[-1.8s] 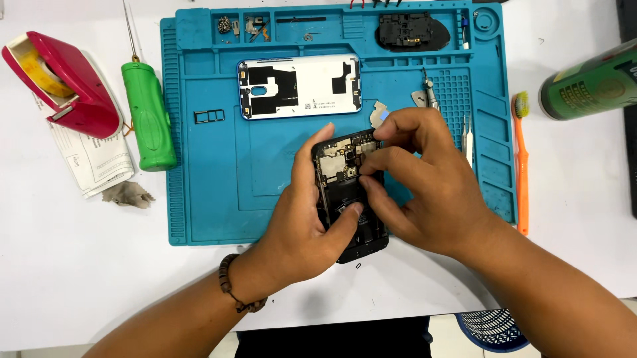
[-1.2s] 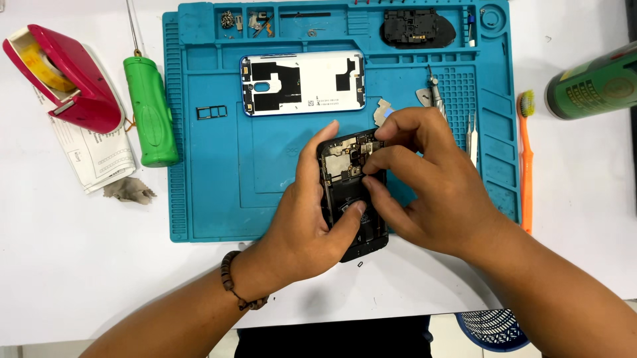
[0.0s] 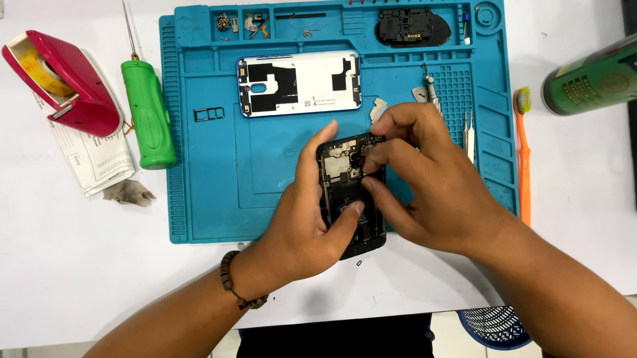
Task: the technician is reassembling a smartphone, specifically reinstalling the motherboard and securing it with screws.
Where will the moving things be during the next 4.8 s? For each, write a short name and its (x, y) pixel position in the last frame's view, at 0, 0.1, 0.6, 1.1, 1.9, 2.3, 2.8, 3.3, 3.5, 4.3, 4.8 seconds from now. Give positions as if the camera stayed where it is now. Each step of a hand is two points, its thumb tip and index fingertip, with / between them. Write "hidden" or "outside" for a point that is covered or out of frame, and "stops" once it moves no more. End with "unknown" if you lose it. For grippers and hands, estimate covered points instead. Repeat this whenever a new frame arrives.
opened black smartphone body: (351, 196) (351, 195) (350, 195) (354, 199) (345, 204) (347, 208) (358, 205) (361, 207) (361, 206) (361, 202) (365, 203)
phone motherboard: (350, 160) (350, 159) (348, 157) (352, 163) (353, 161) (349, 166) (355, 170) (363, 171) (363, 168) (361, 164) (371, 167)
left hand: (358, 205)/(332, 124) (358, 204)/(332, 123) (358, 202)/(330, 122) (360, 205)/(339, 127) (360, 207)/(340, 129) (362, 213)/(343, 133) (366, 213)/(342, 128) (379, 226)/(346, 129) (380, 225)/(343, 126) (352, 209)/(343, 125) (359, 210)/(363, 143)
right hand: (370, 177)/(373, 169) (370, 175)/(373, 164) (376, 172)/(375, 165) (380, 176)/(377, 172) (349, 188)/(354, 183) (353, 190)/(351, 186) (365, 188)/(368, 171) (396, 164)/(376, 152) (408, 155)/(391, 142) (395, 154)/(395, 145) (389, 164)/(382, 150)

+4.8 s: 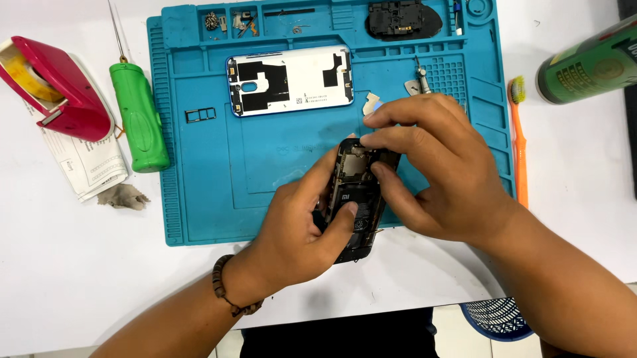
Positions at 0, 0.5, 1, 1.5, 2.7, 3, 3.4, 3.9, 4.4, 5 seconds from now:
opened black smartphone body: (357, 199) (358, 200) (358, 201) (360, 204) (367, 208) (365, 208) (366, 206) (361, 202) (361, 199) (343, 184)
phone motherboard: (361, 162) (361, 165) (360, 165) (359, 170) (367, 177) (371, 174) (376, 174) (376, 170) (377, 163) (400, 159)
left hand: (351, 205)/(353, 138) (352, 208)/(357, 149) (353, 208)/(359, 149) (355, 212)/(362, 152) (360, 220)/(365, 154) (358, 216)/(360, 149) (356, 216)/(353, 143) (355, 207)/(345, 135) (353, 203)/(344, 133) (336, 182)/(320, 118)
right hand: (379, 158)/(371, 144) (375, 157)/(369, 150) (370, 162)/(368, 152) (368, 160)/(369, 157) (377, 161)/(379, 163) (379, 162)/(381, 166) (385, 163)/(386, 160) (385, 170)/(377, 148) (388, 163)/(379, 135) (419, 151)/(406, 153)

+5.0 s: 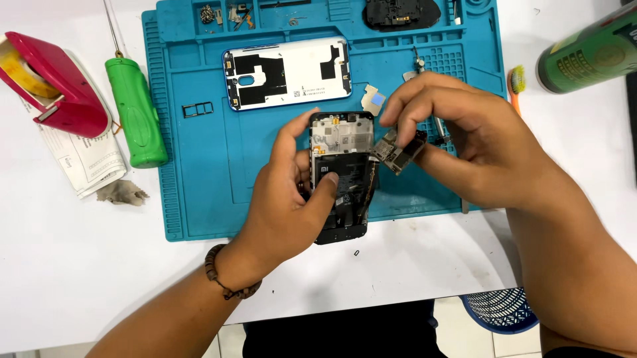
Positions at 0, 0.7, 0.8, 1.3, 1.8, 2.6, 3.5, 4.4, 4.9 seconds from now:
opened black smartphone body: (342, 178) (318, 179) (316, 181) (338, 212) stops
phone motherboard: (399, 151) (386, 142) (381, 139) (373, 136) (364, 143) (341, 139) (339, 138) (340, 143) (337, 144)
small metal shield plate: (372, 99) (372, 99) (372, 99) (372, 99) (372, 99) (387, 90) (376, 131) (359, 140) (356, 144)
left hand: (336, 175)/(318, 111) (306, 172)/(300, 123) (305, 169)/(294, 120) (296, 166)/(281, 124) (360, 154)/(365, 134) (338, 153)/(336, 133) (341, 148)/(335, 120) (341, 153)/(351, 121) (346, 157)/(348, 124)
right hand: (418, 143)/(405, 144) (412, 136)/(391, 139) (427, 135)/(392, 138) (396, 137)/(387, 116) (390, 143)/(377, 97) (397, 89)/(397, 89) (382, 139)/(385, 115) (367, 138)/(371, 125) (363, 142)/(369, 129)

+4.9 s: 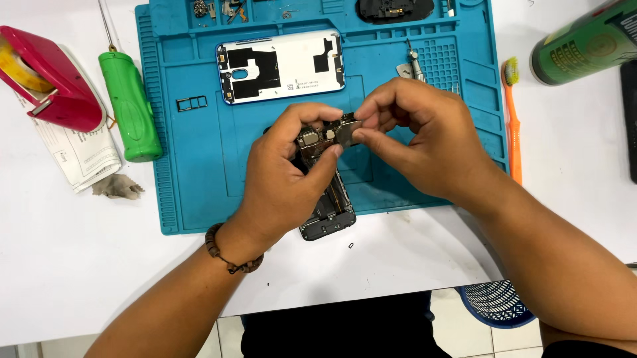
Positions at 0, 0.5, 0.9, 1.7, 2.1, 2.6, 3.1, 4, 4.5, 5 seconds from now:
small metal shield plate: (347, 134) (349, 139) (349, 144) (349, 148) (339, 137) (342, 136) (346, 135) (345, 137) (350, 145) (348, 145)
left hand: (337, 147)/(338, 114) (338, 150)/(343, 121) (338, 144)/(343, 125) (337, 145)/(343, 133) (322, 131)/(322, 125) (325, 133)/(325, 124) (337, 154)/(331, 123) (330, 138)/(330, 126) (336, 146)/(337, 132) (333, 146)/(337, 131)
right hand: (354, 133)/(360, 119) (354, 135)/(356, 128) (353, 136)/(357, 133) (352, 139)/(356, 138) (350, 155)/(351, 148) (353, 151)/(355, 144) (356, 145)/(364, 141) (362, 143)/(350, 129) (357, 139)/(363, 145) (357, 140)/(357, 141)

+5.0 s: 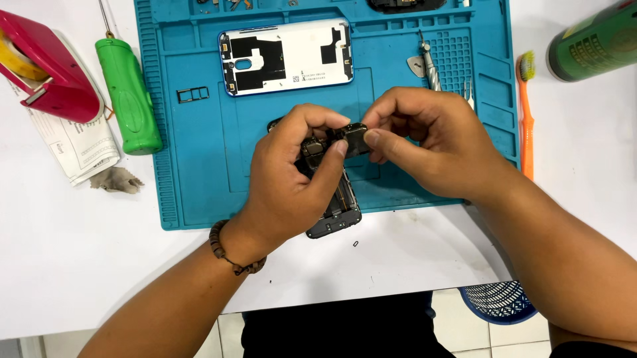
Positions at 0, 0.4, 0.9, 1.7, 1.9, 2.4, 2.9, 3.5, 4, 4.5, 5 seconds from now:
opened black smartphone body: (338, 204) (338, 204) (338, 204) (338, 204) (338, 204) (338, 204) (338, 204) (338, 204) (338, 204) (326, 167) (332, 162)
phone motherboard: (333, 141) (336, 143) (335, 138) (339, 136) (341, 134) (353, 125) (345, 128) (346, 107) (344, 113) (359, 96) (362, 100)
small metal shield plate: (356, 141) (358, 144) (356, 139) (357, 137) (359, 134) hidden hidden (329, 102) (327, 105) (345, 87) (345, 91)
left hand: (341, 142)/(345, 127) (342, 145)/(347, 129) (333, 142)/(344, 125) (336, 138)/(346, 115) (335, 137)/(347, 114) (361, 154)/(351, 102) (352, 150)/(339, 86) (288, 127)/(281, 71) (264, 135)/(268, 94) (295, 119)/(268, 62) (315, 146)/(316, 87)
right hand: (366, 136)/(365, 137) (368, 137)/(372, 145) (371, 134)/(366, 136) (376, 129)/(376, 127) (368, 130)/(376, 111) (377, 122)/(392, 93) (381, 106)/(381, 77) (360, 127)/(361, 110) (358, 132)/(358, 122) (369, 115)/(373, 104) (377, 116)/(382, 100)

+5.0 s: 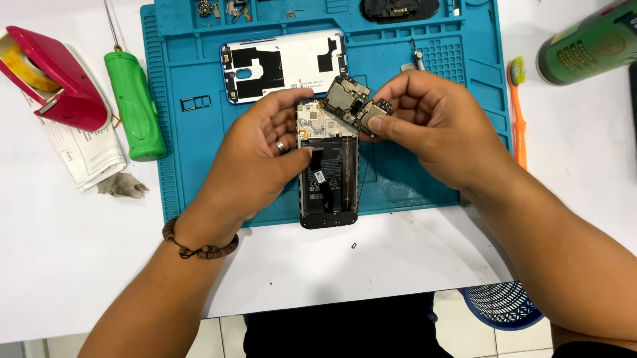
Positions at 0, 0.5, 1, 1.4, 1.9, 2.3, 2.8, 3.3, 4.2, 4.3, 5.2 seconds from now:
opened black smartphone body: (327, 164) (337, 163) (339, 163) (340, 164) (341, 163) (340, 164) (338, 164) stops
phone motherboard: (357, 105) (352, 118) (352, 122) (351, 126) (353, 125) (354, 125) (354, 124) (349, 124) (349, 130) stops
small metal shield plate: (340, 97) (334, 116) (335, 120) (333, 127) (334, 128) (333, 128) (335, 126) (331, 124) (330, 134) stops
left hand: (313, 150)/(313, 94) (329, 166)/(330, 90) (331, 168)/(335, 93) (330, 170)/(336, 98) (329, 168)/(335, 99) (331, 168)/(336, 98) (330, 166)/(335, 97) (358, 170)/(325, 95) (366, 174)/(327, 93) (361, 171)/(323, 91) (366, 178)/(317, 81)
right hand: (372, 121)/(376, 105) (370, 134)/(373, 114) (376, 133)/(373, 111) (379, 129)/(371, 111) stops

